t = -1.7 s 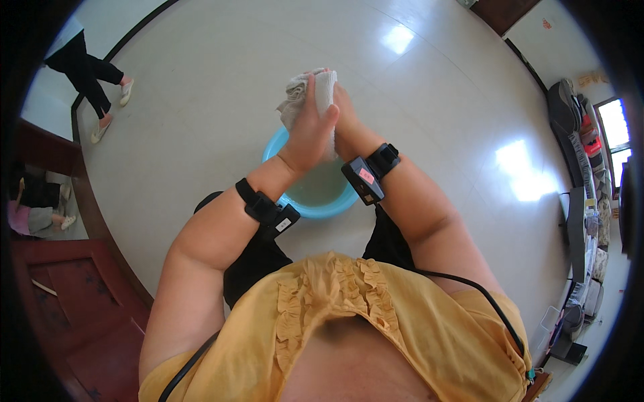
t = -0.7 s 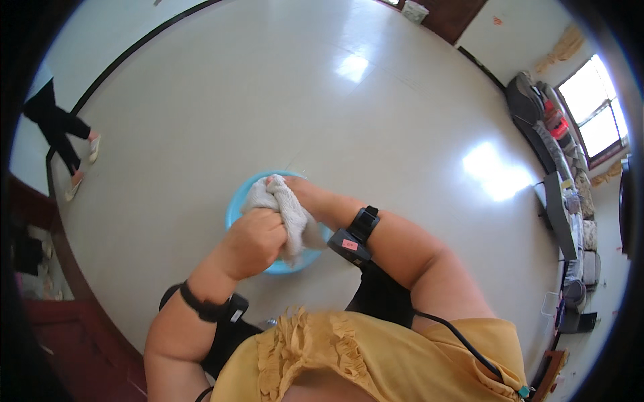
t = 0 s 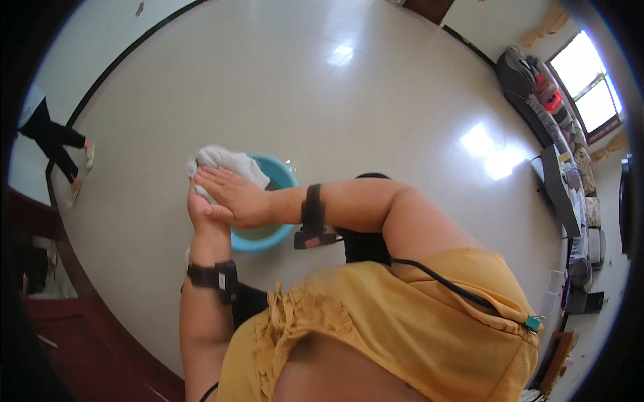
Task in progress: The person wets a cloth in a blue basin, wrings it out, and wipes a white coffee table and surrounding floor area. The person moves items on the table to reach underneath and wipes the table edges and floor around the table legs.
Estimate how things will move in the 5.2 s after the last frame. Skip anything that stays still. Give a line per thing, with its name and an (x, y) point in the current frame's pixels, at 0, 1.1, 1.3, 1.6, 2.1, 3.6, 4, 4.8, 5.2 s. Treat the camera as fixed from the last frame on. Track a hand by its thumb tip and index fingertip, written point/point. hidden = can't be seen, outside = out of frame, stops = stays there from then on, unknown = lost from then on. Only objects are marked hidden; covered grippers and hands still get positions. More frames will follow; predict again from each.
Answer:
light grey cleaning cloth: (227, 166) (309, 177) (341, 146) (422, 168) (463, 216) (522, 265) (519, 260) (550, 248) (561, 263)
left hand: (192, 175)/(211, 165) (277, 162)/(301, 145) (329, 140)/(348, 134) (413, 167)/(401, 140) (471, 194)/(470, 209) (536, 251)/(533, 248) (529, 261)/(525, 250) (559, 246)/(554, 241) (566, 260)/(566, 252)
right hand: (208, 215)/(198, 180) (335, 165)/(330, 150) (339, 151)/(341, 128) (415, 158)/(400, 148) (450, 229)/(445, 215) (516, 258)/(512, 254) (517, 254)/(511, 249) (545, 244)/(541, 243) (563, 261)/(559, 253)

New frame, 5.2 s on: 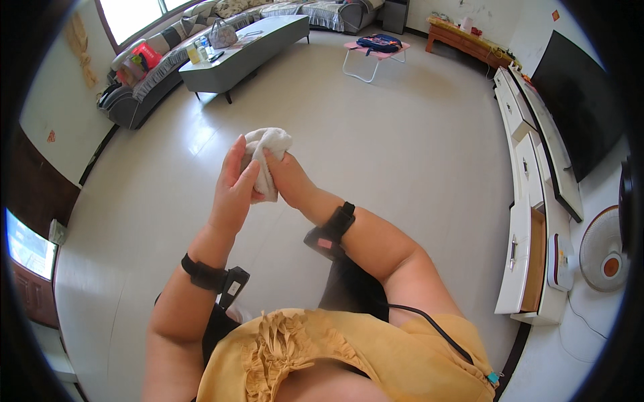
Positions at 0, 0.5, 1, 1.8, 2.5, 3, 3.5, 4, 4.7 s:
light grey cleaning cloth: (267, 156) (236, 156) (198, 103) (225, 85) (273, 55) (269, 44) (262, 25) (295, 19) (299, 14)
left hand: (250, 160)/(242, 142) (241, 151)/(263, 146) (205, 101)/(221, 91) (209, 93)/(208, 101) (265, 50)/(266, 53) (269, 38)/(267, 39) (260, 29)/(261, 28) (270, 29)/(270, 32) (260, 32)/(258, 35)
right hand: (263, 149)/(251, 154) (244, 174)/(241, 154) (204, 125)/(203, 87) (226, 78)/(224, 80) (280, 50)/(272, 52) (277, 40)/(273, 49) (273, 21)/(265, 24) (308, 12)/(300, 12) (305, 5)/(299, 9)

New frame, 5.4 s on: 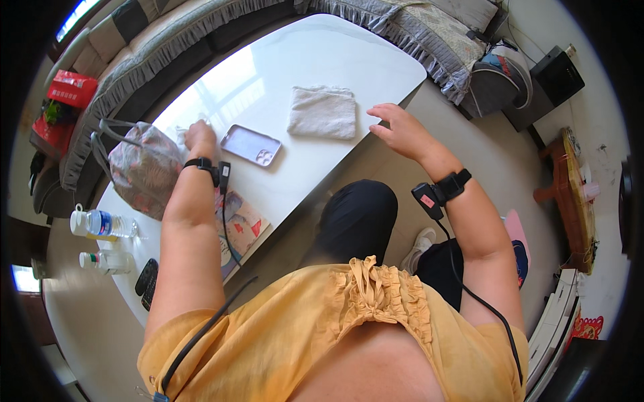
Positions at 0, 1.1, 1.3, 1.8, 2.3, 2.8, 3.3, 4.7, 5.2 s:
crumpled white tissue: (188, 133) (439, 125) (443, 111) (447, 129) (573, 247) hidden hidden (440, 353) (532, 294)
left hand: (206, 125)/(202, 124) (418, 101)/(423, 110) (421, 93)/(438, 104) (428, 112)/(440, 113) (559, 268)/(587, 206) (563, 325)/(592, 281) (562, 352)/(587, 308) outside (522, 335)/(537, 313)
right hand: (373, 128)/(370, 113) (452, 131)/(450, 121) (416, 159)/(422, 129) (423, 134)/(436, 101) (503, 144)/(509, 120) (467, 149)/(471, 124) (454, 150)/(453, 128) (408, 142)/(400, 133) (396, 142)/(388, 135)

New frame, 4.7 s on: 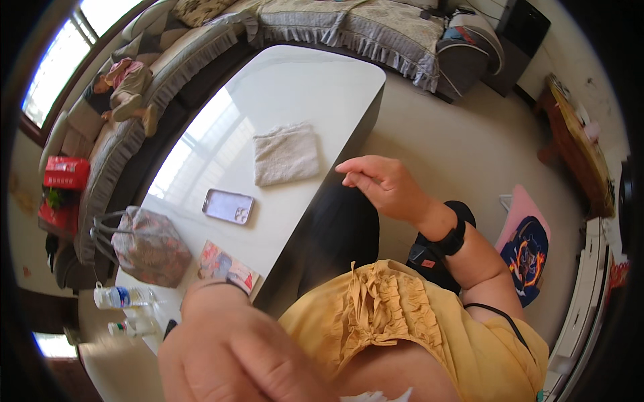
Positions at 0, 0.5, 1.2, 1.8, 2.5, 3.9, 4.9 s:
light grey cleaning cloth: (286, 155) (286, 155) (286, 155) (276, 160) (292, 144) (467, 177) (354, 114)
crumpled white tissue: (377, 396) (434, 364) (148, 359) (180, 193) (247, 149) (270, 175) hidden
left hand: outside outside/(429, 396) (131, 367)/(132, 350) (184, 192)/(182, 190) (266, 150)/(268, 150) (418, 151)/(410, 151) (358, 129)/(361, 102)
right hand: (353, 176)/(343, 169) (343, 178)/(333, 173) (324, 186)/(317, 180) (300, 162)/(283, 151) (303, 156)/(292, 146) (471, 178)/(460, 163) (426, 119)/(420, 117)

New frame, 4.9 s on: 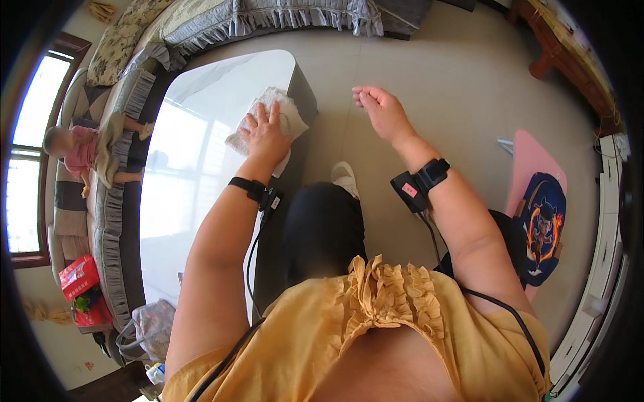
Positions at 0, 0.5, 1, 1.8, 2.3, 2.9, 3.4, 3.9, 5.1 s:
light grey cleaning cloth: (270, 125) (285, 73) (292, 73) (334, 47) (370, 95) (323, 64) (283, 88) (336, 106) (318, 45)
left hand: (285, 136)/(274, 102) (297, 81)/(294, 62) (300, 98)/(297, 93) (342, 21)/(342, 27) (266, 61)/(261, 60) (261, 75)/(242, 69) (259, 79)/(240, 72) (251, 81)/(234, 74) (254, 82)/(236, 75)
right hand: (361, 94)/(353, 91) (363, 81)/(355, 82) (387, 60)/(379, 60) (382, 46)/(362, 44) (358, 93)/(360, 94) (310, 68)/(309, 62) (288, 74)/(280, 85) (322, 102)/(324, 101) (304, 35)/(304, 45)

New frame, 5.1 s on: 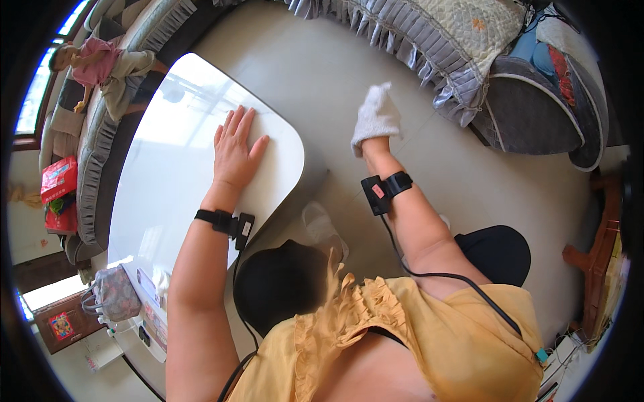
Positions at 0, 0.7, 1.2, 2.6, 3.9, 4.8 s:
light grey cleaning cloth: (376, 118) (318, 135) (479, 211) (374, 163) hidden (386, 110)
left hand: (265, 137)/(250, 110) (257, 137)/(247, 111) (257, 133)/(246, 107) (265, 138)/(244, 113) (280, 148)/(263, 122) (238, 142)/(221, 125)
right hand: (369, 92)/(363, 99) (304, 133)/(297, 124) (471, 206)/(469, 203) (376, 180)/(378, 174) (418, 64)/(415, 63) (372, 123)/(382, 114)

